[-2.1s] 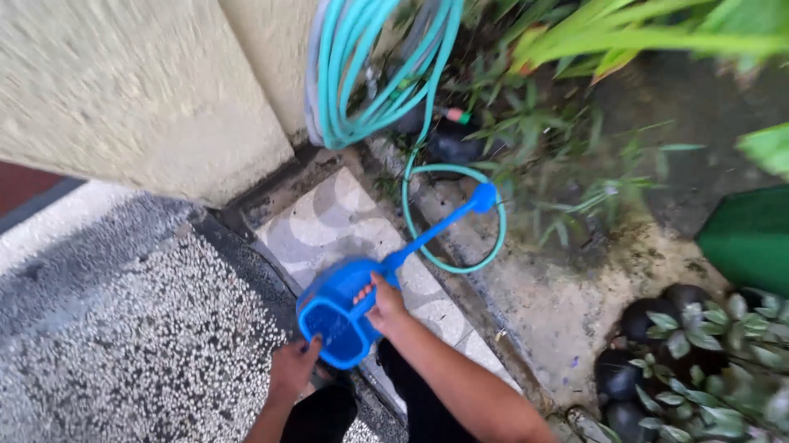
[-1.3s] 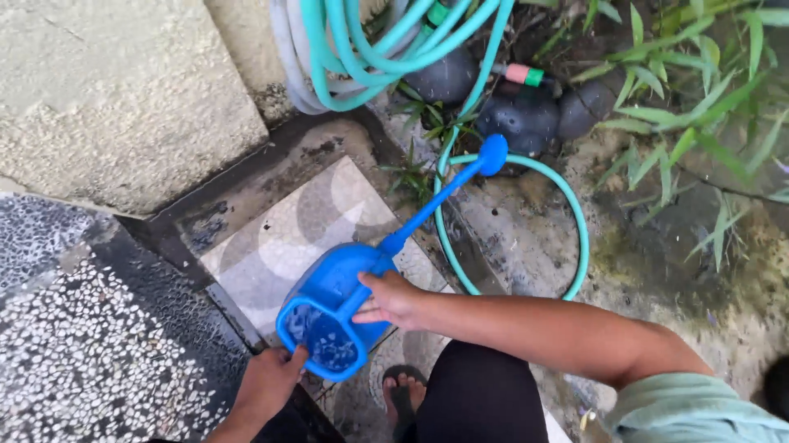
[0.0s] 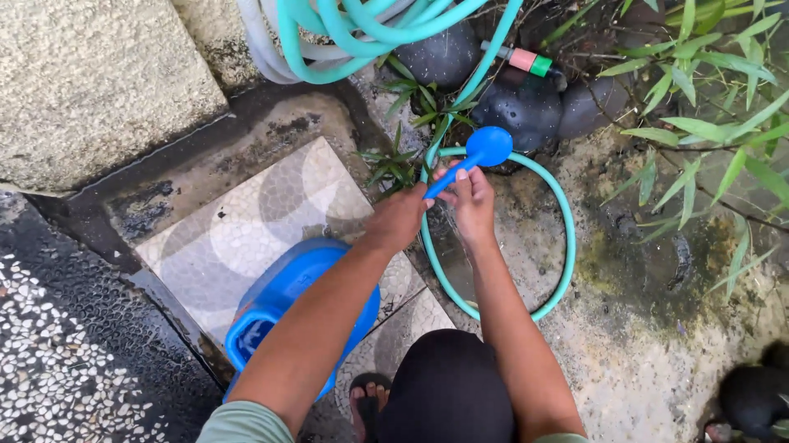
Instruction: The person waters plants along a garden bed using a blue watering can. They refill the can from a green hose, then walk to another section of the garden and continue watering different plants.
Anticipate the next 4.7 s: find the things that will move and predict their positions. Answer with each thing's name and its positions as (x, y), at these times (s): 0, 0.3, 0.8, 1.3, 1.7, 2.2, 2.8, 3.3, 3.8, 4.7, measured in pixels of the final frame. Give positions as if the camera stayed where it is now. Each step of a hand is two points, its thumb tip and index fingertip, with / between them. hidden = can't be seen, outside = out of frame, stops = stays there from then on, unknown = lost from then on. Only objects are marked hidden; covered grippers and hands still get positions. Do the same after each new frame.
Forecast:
blue watering can: (308, 295) (308, 291) (306, 293) (308, 290) (305, 289) (308, 297) (307, 297) (305, 297) (302, 294) (326, 297)
left hand: (428, 199)/(425, 186) (430, 200)/(427, 188) (429, 202)/(430, 188) (435, 201)/(434, 189) (437, 203)/(436, 186) (448, 198)/(441, 203) (446, 198)/(440, 207) (446, 199)/(441, 208) (443, 189)/(436, 201) (297, 334)/(284, 348)
right hand: (460, 168)/(450, 163) (454, 170)/(451, 173) (466, 177)/(466, 161) (462, 188)/(468, 167) (465, 186)/(473, 171) (463, 169)/(460, 171) (461, 168)/(463, 175) (467, 184)/(475, 182) (450, 172)/(456, 179) (408, 205)/(417, 205)

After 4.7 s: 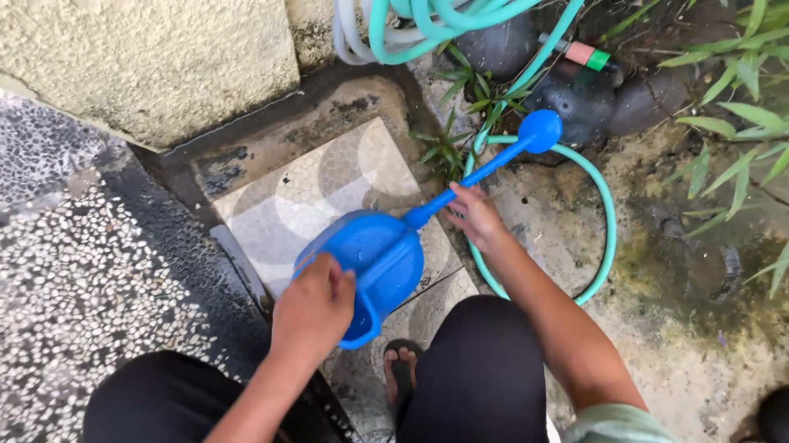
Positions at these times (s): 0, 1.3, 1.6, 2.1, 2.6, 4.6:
blue watering can: (367, 261) (365, 262) (364, 261) (358, 262) (375, 384) hidden
left hand: (350, 277)/(338, 288) (354, 325)/(330, 327) (309, 330)/(304, 312) (317, 327)/(314, 328) outside unknown
right hand: (451, 182)/(459, 185) (452, 158)/(454, 181) (449, 171)/(453, 179) (382, 242)/(388, 247) (440, 360)/(449, 380) unknown

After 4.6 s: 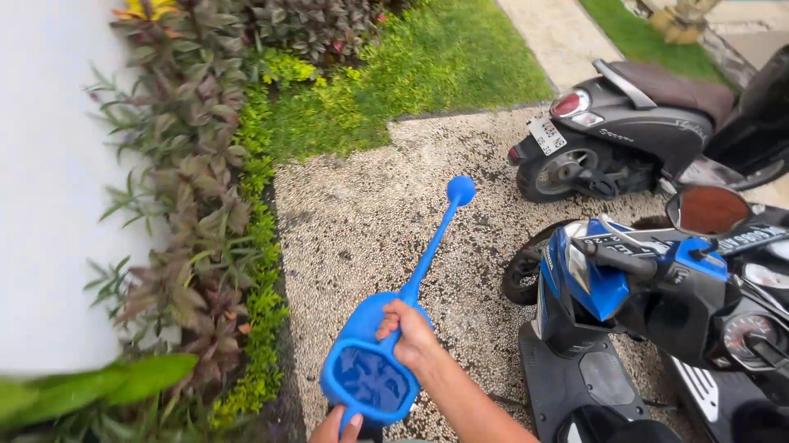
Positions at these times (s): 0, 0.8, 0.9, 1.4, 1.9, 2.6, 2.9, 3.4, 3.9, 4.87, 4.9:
blue watering can: (376, 342) (412, 132) (425, 111) (464, 23) outside outside outside outside outside outside outside
left hand: (359, 410)/(360, 418) (403, 168)/(405, 181) (413, 150)/(417, 162) (454, 53)/(454, 63) outside/(481, 10) outside outside outside outside outside outside
right hand: (383, 310)/(400, 313) (427, 96)/(424, 102) (439, 75)/(434, 79) outside outside outside outside outside outside outside outside

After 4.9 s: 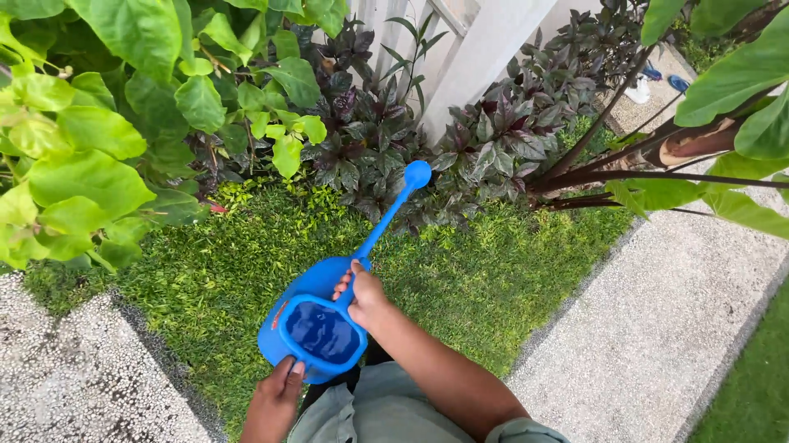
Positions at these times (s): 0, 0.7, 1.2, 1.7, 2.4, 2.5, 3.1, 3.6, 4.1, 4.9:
blue watering can: (320, 309) (447, 279) (498, 274) (473, 309) (451, 329) (463, 325) (564, 296) (619, 264) (624, 236) (622, 273)
left hand: (301, 366)/(297, 384) (426, 334)/(429, 359) (488, 322)/(480, 352) (462, 362)/(456, 392) (444, 385)/(445, 414) (458, 379)/(447, 409) (555, 324)/(540, 348) (606, 285)/(597, 307) (614, 252)/(605, 277) (609, 293)/(604, 316)
right hand: (354, 261)/(350, 272) (450, 238)/(461, 242) (499, 232)/(511, 236) (471, 269)/(483, 273) (453, 281)/(462, 289) (466, 276)/(477, 284) (575, 252)/(580, 260) (623, 228)/(630, 231) (622, 204)/(630, 204) (622, 242)/(630, 242)

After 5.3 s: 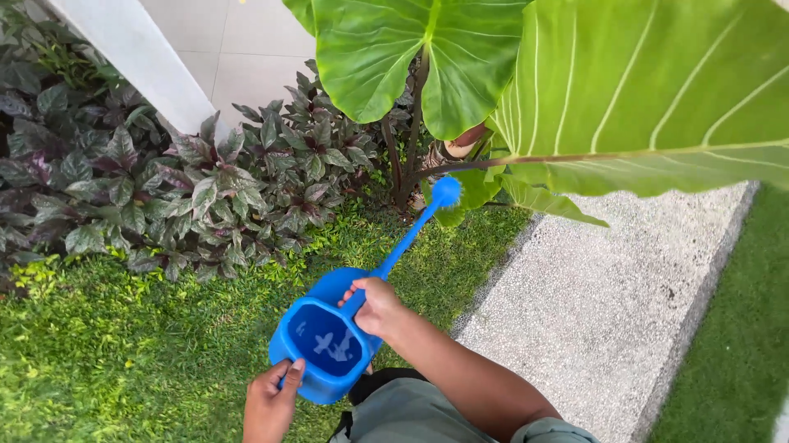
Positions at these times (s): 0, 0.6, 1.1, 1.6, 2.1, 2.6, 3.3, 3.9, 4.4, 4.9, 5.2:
blue watering can: (329, 325) (390, 362) (454, 361) (532, 352) (592, 347) (675, 353) (746, 318) (773, 277) outside (770, 222) (752, 210)
left hand: (302, 361)/(283, 392) (368, 407)/(374, 436) (445, 405)/(456, 435) (548, 401)/(564, 423) (630, 387)/(651, 417) (722, 397)/(740, 421) (780, 362)/outside outside outside outside outside
right hand: (354, 284)/(355, 284) (398, 308)/(398, 306) (448, 313)/(450, 311) (499, 304)/(503, 304) (556, 304)/(533, 294) (623, 312)/(627, 312) (718, 286)/(714, 284) (742, 249)/(744, 248) (740, 219)/(742, 216) (701, 204)/(708, 199) (676, 194)/(691, 183)

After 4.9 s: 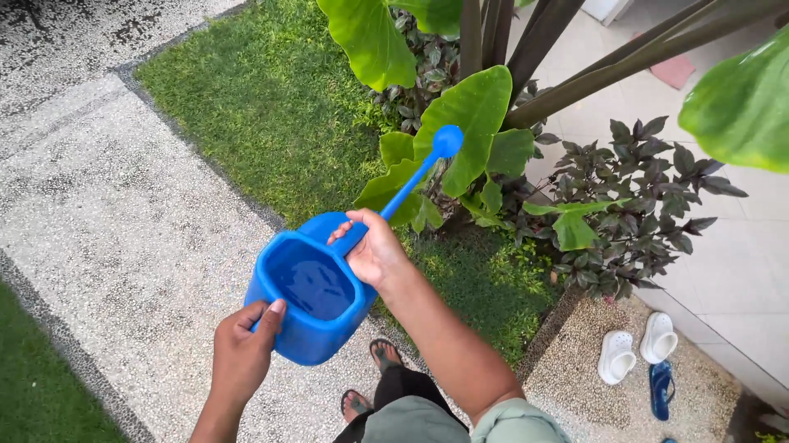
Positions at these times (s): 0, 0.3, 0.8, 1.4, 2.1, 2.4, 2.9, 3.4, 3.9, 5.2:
blue watering can: (316, 277) (335, 270) (347, 256) (318, 237) (249, 247) (241, 274) (285, 328) (344, 363) (425, 385) (533, 336)
left hand: (280, 303)/(264, 341) (302, 297)/(290, 333) (319, 276)/(312, 311) (279, 256)/(265, 292) (194, 272)/(172, 304) (187, 307)/(162, 346) (248, 378)/(253, 420) (324, 419)/outside (428, 437)/outside (544, 382)/(549, 412)
right hand: (347, 214)/(352, 223) (361, 203)/(373, 216) (364, 191)/(385, 201) (337, 175)/(357, 189) (282, 190)/(297, 207) (274, 212)/(290, 230) (288, 257)/(313, 267) (334, 288)/(360, 293) (400, 303)/(426, 312) (507, 280)/(533, 288)

